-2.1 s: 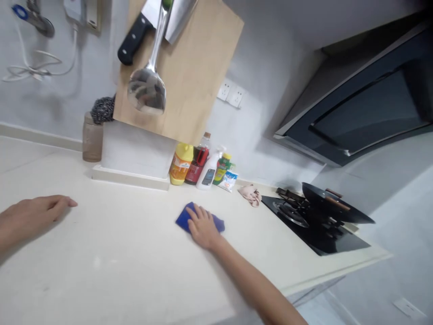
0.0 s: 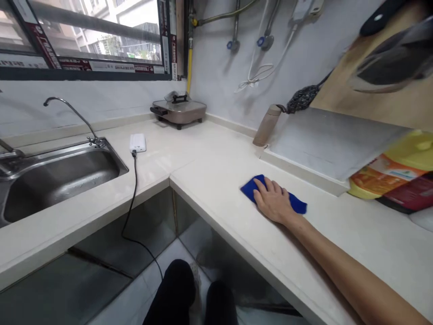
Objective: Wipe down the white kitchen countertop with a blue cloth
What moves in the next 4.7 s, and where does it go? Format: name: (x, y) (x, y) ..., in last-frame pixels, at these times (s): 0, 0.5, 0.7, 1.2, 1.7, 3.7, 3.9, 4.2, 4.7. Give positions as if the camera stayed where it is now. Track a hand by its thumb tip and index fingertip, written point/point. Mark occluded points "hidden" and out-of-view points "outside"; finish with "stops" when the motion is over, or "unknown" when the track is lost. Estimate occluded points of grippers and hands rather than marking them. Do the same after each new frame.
blue cloth: (272, 195) (241, 203) (235, 206) (173, 176) (164, 159) (241, 155) (242, 168) (238, 185) (221, 191)
right hand: (254, 189)/(256, 180) (226, 204)/(221, 190) (218, 209)/(211, 194) (164, 181)/(158, 173) (153, 161)/(148, 156) (233, 152)/(235, 148) (232, 164)/(233, 158) (226, 184)/(226, 174) (219, 205)/(212, 189)

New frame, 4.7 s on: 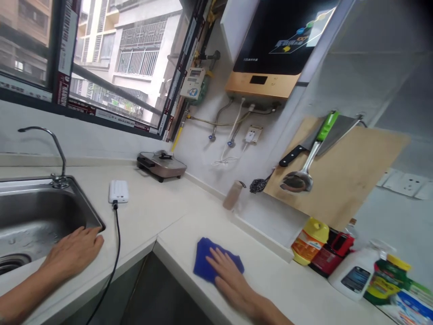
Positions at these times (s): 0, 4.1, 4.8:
blue cloth: (216, 262) (260, 264) (168, 207)
left hand: (100, 236)/(99, 230) (95, 238)/(99, 233) (97, 241)/(101, 239)
right hand: (216, 281)/(207, 259) (240, 259)/(251, 249) (151, 210)/(161, 201)

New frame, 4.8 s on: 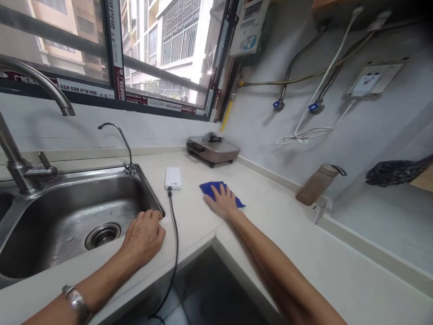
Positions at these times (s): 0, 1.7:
blue cloth: (221, 193) outside
left hand: (157, 225)/(160, 222) (151, 241)/(151, 226)
right hand: (204, 196)/(212, 187) outside/(310, 318)

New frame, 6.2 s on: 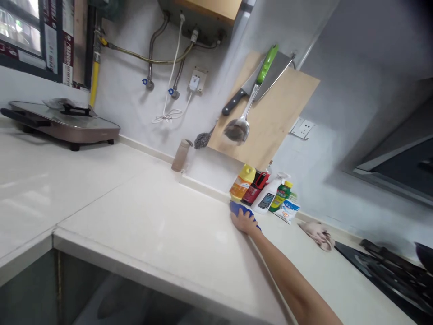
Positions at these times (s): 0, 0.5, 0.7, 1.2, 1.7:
blue cloth: (244, 215) (198, 203) (181, 196) (118, 184) (39, 213)
right hand: (233, 212)/(241, 210) (184, 206)/(194, 198) (166, 198)/(177, 189) (93, 190)/(109, 178) (7, 235)/(9, 213)

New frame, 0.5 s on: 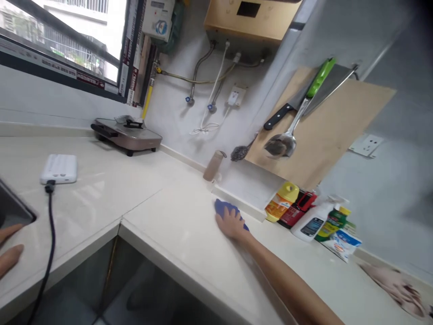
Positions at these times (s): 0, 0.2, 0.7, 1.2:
blue cloth: (231, 214) (214, 204) (161, 185) (112, 202)
right hand: (217, 215)/(226, 208) (200, 204)/(210, 197) (143, 188)/(154, 179) (96, 215)/(95, 199)

